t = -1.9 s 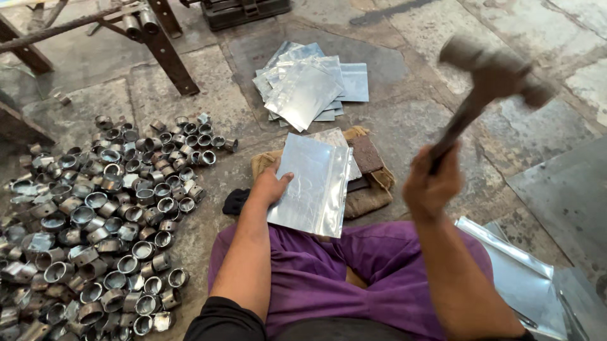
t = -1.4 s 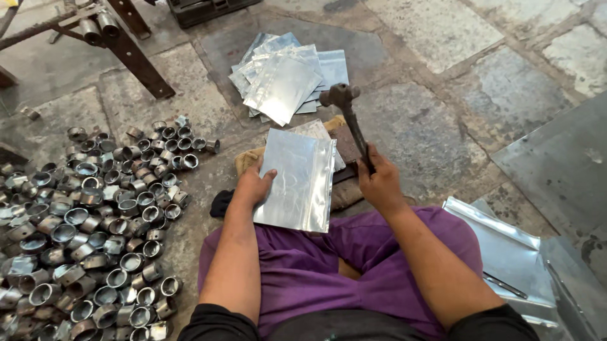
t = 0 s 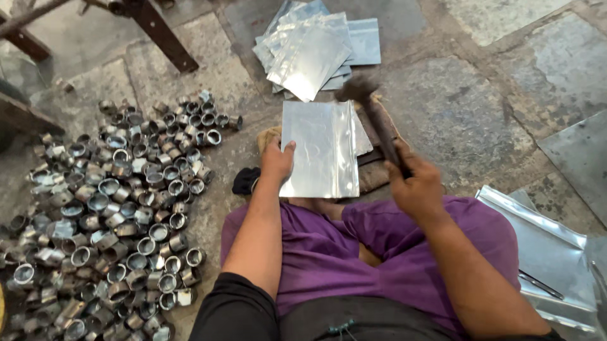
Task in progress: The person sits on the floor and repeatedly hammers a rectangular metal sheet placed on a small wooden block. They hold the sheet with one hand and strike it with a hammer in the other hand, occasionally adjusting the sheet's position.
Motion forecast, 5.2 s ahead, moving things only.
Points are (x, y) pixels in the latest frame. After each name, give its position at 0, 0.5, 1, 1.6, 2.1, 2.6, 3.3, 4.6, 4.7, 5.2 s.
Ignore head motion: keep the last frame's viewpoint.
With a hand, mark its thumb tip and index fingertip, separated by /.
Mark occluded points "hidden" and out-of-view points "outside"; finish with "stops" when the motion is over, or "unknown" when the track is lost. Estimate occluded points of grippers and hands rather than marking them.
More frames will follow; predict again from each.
shiny rectangular metal sheet: (320, 150) (317, 146) (315, 143) (308, 139) (302, 132) (296, 133) (304, 131) (328, 148) (326, 147) (305, 132)
ball-peen hammer: (377, 121) (367, 126) (367, 136) (377, 127) (370, 141) (361, 172) (398, 160) (394, 163) (394, 163) (402, 160)
left hand: (294, 143)/(287, 141) (290, 140)/(283, 140) (285, 138)/(279, 137) (277, 135)/(273, 135) (273, 136)/(270, 138) (271, 134)/(267, 137) (278, 133)/(275, 131) (285, 151)/(285, 131) (278, 149)/(273, 139) (292, 138)/(280, 141)
right hand: (388, 166)/(396, 144) (385, 171)/(390, 151) (386, 178)/(393, 154) (392, 177)/(400, 155) (388, 185)/(393, 164) (379, 199)/(383, 186) (390, 178)/(393, 178) (384, 159)/(386, 160) (385, 159)/(385, 160) (393, 170)/(397, 162)

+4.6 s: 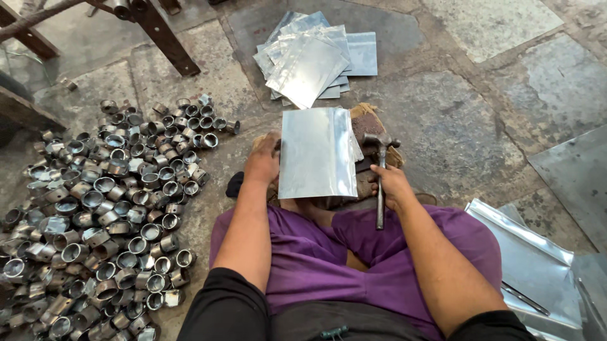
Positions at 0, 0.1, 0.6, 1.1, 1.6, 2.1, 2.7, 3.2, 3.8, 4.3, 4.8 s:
shiny rectangular metal sheet: (318, 152) (316, 151) (296, 136) (296, 130) (299, 129) (299, 130) (303, 133) (304, 131) (306, 134) (305, 139) (309, 142)
ball-peen hammer: (381, 170) (381, 170) (387, 166) (450, 156) (407, 142) (418, 117) (432, 117) (375, 122) (367, 121) (345, 153) (364, 158)
left hand: (276, 152)/(277, 134) (270, 150)/(265, 141) (283, 140)/(272, 143) (284, 135)/(270, 138) (288, 135)/(269, 138) (287, 138)/(271, 134) (288, 139)/(273, 135) (288, 140)/(275, 138) (290, 141)/(278, 139) (291, 139)/(265, 135) (293, 143)/(271, 136)
right hand: (372, 165)/(373, 167) (373, 166)/(373, 167) (379, 176)/(382, 168) (408, 174)/(413, 163) (381, 175)/(388, 156) (396, 157)/(405, 135) (402, 156)/(406, 147) (374, 158)/(385, 134) (370, 157)/(380, 134) (351, 173)/(358, 154) (365, 174)/(367, 158)

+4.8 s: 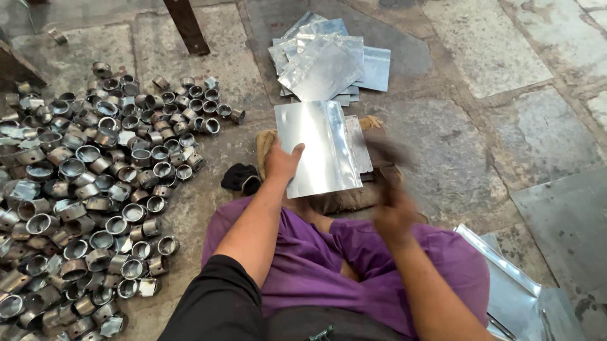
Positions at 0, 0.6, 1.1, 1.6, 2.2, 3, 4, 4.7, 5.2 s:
shiny rectangular metal sheet: (317, 149) (318, 150) (319, 157) (320, 156) (320, 161) (318, 162) (322, 170) (322, 178) (320, 173)
ball-peen hammer: (384, 175) (401, 179) (542, 215) (546, 136) (520, 122) (539, 210) (386, 131) (462, 106) (403, 114)
right hand: (383, 190)/(387, 175) (400, 190)/(402, 175) (494, 215)/(510, 187) (482, 180)/(494, 155) (475, 176)/(475, 159) (475, 200)/(498, 176) (394, 175)/(408, 154) (434, 163)/(439, 151) (401, 167)/(412, 149)

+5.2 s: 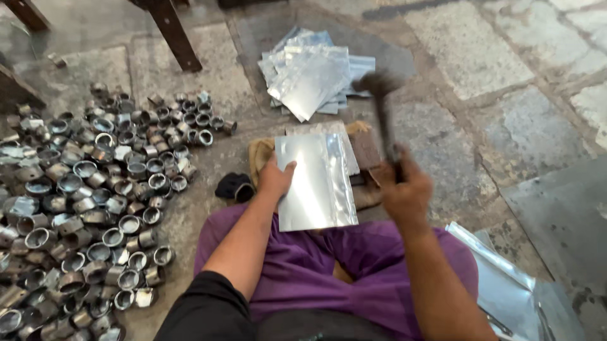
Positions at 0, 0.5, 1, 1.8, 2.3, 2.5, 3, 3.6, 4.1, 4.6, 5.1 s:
shiny rectangular metal sheet: (314, 182) (316, 190) (318, 188) (315, 191) (315, 189) (309, 187) (303, 167) (299, 156) (298, 167) (288, 151) (259, 144)
ball-peen hammer: (383, 118) (366, 134) (365, 136) (443, 128) (351, 161) (363, 163) (379, 183) (380, 188) (379, 190) (374, 191) (373, 185)
left hand: (296, 166)/(276, 153) (297, 167)/(277, 155) (298, 167)/(277, 156) (297, 169)/(278, 158) (297, 167)/(280, 158) (289, 163)/(279, 163) (273, 152)/(280, 158) (263, 146)/(272, 146) (274, 157)/(273, 160) (258, 154)/(262, 155) (260, 151)/(273, 158)
right hand: (385, 169)/(395, 151) (373, 170)/(378, 158) (371, 173)/(374, 160) (403, 166)/(411, 157) (362, 185)/(367, 171) (371, 190)/(376, 180) (375, 199)/(380, 197) (375, 192)/(372, 189) (373, 194)/(371, 189) (367, 194)/(367, 193) (366, 191)/(365, 189)

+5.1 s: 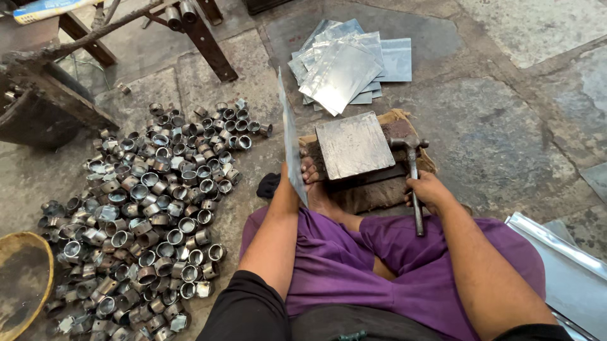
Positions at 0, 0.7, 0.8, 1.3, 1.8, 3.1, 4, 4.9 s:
shiny rectangular metal sheet: (291, 139) (324, 153) (324, 151) (345, 125) (347, 158) (312, 126) (314, 125) (321, 129)
ball-peen hammer: (414, 173) (414, 176) (415, 176) (418, 180) (418, 177) (420, 156) (415, 134) (380, 168)
left hand: (292, 146)/(305, 152) (301, 147)/(298, 146) (303, 147)/(300, 145) (313, 138)/(312, 137) (306, 157)/(303, 145) (300, 130)/(287, 131) (302, 130)/(289, 131) (307, 132)/(295, 132)
right hand: (406, 180)/(405, 178) (406, 183)/(405, 180) (406, 181)/(406, 181) (406, 176)/(409, 181) (408, 174)/(408, 178) (405, 174)/(413, 150) (408, 164)/(419, 145) (392, 180)/(396, 166)

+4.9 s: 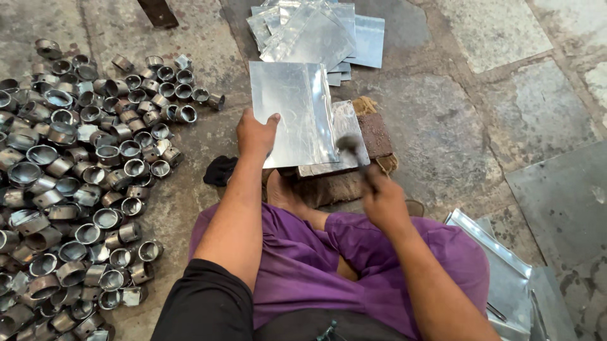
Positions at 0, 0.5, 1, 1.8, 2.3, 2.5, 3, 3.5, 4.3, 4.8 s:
shiny rectangular metal sheet: (293, 114) (294, 115) (296, 119) (299, 119) (296, 118) (297, 117) (298, 121) (298, 119) (300, 127) (304, 126)
ball-peen hammer: (361, 164) (441, 174) (477, 161) (360, 166) (436, 170) (365, 168) (357, 158) (449, 175) (372, 152) (359, 165)
right hand: (373, 178)/(377, 163) (412, 184)/(422, 168) (433, 176)/(435, 162) (373, 179)/(379, 163) (413, 182)/(420, 168) (371, 182)/(378, 165) (370, 174)/(374, 164) (418, 184)/(426, 171) (373, 171)/(383, 150) (373, 179)/(380, 166)

